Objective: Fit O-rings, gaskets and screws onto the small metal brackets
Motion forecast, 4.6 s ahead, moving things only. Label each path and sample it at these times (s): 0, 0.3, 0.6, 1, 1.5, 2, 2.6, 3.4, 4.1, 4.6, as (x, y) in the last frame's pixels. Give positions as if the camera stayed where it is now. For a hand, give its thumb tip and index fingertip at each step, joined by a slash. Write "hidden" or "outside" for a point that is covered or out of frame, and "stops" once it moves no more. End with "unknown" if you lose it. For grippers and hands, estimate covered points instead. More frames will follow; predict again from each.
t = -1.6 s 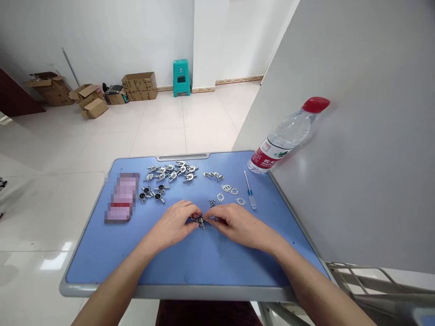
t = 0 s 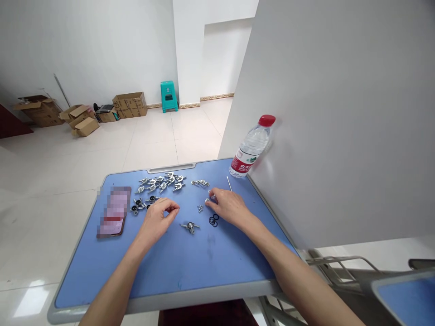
flat silver gasket: (208, 199) (210, 193) (201, 197) (199, 196) (199, 193) (182, 211) (187, 219) (191, 226) stops
small clear-handled screwdriver: hidden hidden hidden hidden hidden hidden (201, 228) (206, 228) (205, 223) (205, 220)
left hand: (176, 209)/(179, 213) (175, 209)/(179, 214) (176, 209)/(179, 214) (176, 209)/(179, 213) (177, 207)/(179, 210) (186, 210)/(185, 220) (191, 232)/(185, 241) (179, 223)/(187, 223) (189, 229)/(189, 226) (190, 227)/(190, 226)
right hand: (208, 201)/(210, 198) (210, 199)/(212, 198) (216, 198)/(213, 201) (203, 197)/(200, 195) (203, 194)/(201, 196) (188, 214)/(179, 217) (199, 229)/(196, 235) (203, 230)/(202, 241) (196, 221)/(196, 226) (203, 223)/(201, 226)

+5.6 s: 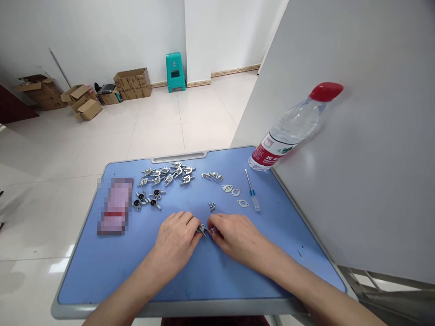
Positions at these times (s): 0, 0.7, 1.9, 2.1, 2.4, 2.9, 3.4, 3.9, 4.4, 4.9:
flat silver gasket: (202, 228) (201, 232) (201, 234) (202, 234) (202, 234) (202, 236) stops
small clear-handled screwdriver: (212, 231) (213, 235) (214, 238) (214, 238) (213, 238) (213, 240) (220, 233) (216, 238) (219, 236) (218, 239)
left hand: (196, 230)/(197, 232) (194, 232)/(197, 233) (196, 236)/(196, 235) (196, 234)/(196, 237) (196, 233)/(196, 236) (197, 234)/(198, 237) (199, 235)/(202, 237) (198, 235)/(200, 240) (199, 237)/(199, 240) (199, 239)/(199, 241)
right hand: (216, 230)/(213, 233) (217, 233)/(215, 239) (216, 236)/(217, 242) (216, 236)/(216, 242) (217, 236)/(217, 243) (218, 238)/(219, 245) (221, 234)/(220, 240) (221, 237)/(221, 245) (217, 240)/(219, 244) (217, 239)/(221, 248)

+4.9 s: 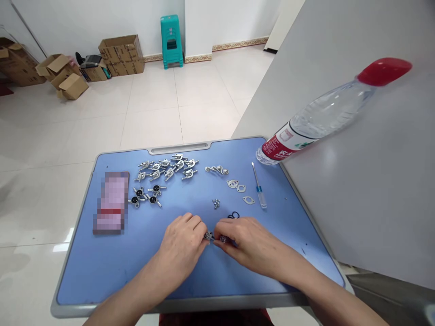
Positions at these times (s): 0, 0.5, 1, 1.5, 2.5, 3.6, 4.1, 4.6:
small clear-handled screwdriver: (223, 239) (223, 243) (222, 236) (222, 237) (221, 239) (235, 200) (230, 210) (225, 220)
right hand: (222, 239)/(227, 248) (223, 240)/(224, 250) (222, 237)/(227, 241) (224, 236)/(227, 244) (225, 237)/(226, 245) (229, 201)/(224, 203) (224, 200)/(217, 202) (225, 219)/(216, 227)

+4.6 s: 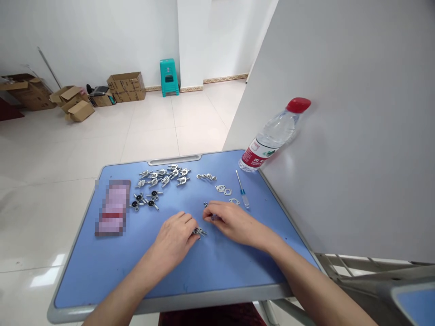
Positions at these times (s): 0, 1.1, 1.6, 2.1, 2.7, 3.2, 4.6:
right hand: (214, 217)/(206, 224) (205, 224)/(201, 221) (210, 205)/(205, 219) (207, 214)/(202, 223) (205, 221)/(200, 228) (209, 215)/(209, 226) (211, 204)/(208, 219)

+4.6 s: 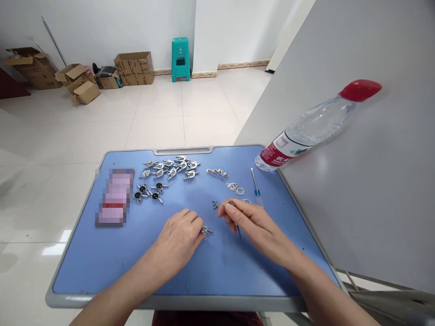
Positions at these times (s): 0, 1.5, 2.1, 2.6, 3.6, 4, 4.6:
small clear-handled screwdriver: (236, 222) hidden (220, 219) (221, 216) (235, 197) (246, 197) (247, 198)
left hand: (199, 233)/(199, 236) (202, 226)/(197, 232) (200, 230)/(197, 232) (199, 229)/(196, 231) (201, 234)/(211, 227) (205, 233)/(206, 234) (203, 229)/(205, 238)
right hand: (224, 205)/(219, 221) (208, 226)/(207, 226) (214, 217)/(209, 213) (211, 220)/(212, 216) (240, 194)/(236, 190) (250, 193)/(246, 190) (252, 194)/(246, 190)

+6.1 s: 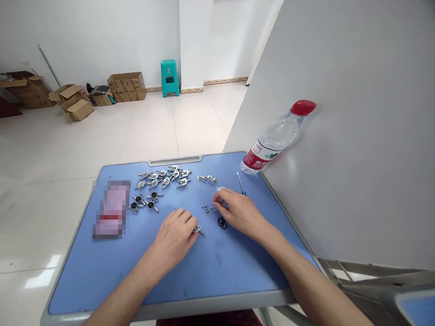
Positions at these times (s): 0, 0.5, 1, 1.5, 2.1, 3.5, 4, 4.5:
small clear-handled screwdriver: (222, 205) (218, 212) (213, 220) (208, 229) (207, 235) hidden (207, 235) (207, 233)
right hand: (218, 202)/(215, 205) (218, 213)/(214, 215) (213, 214)/(211, 218) (209, 226)/(203, 230) (210, 227)/(204, 235) (214, 230)/(210, 240) (213, 230)/(208, 236) (210, 227)/(207, 235)

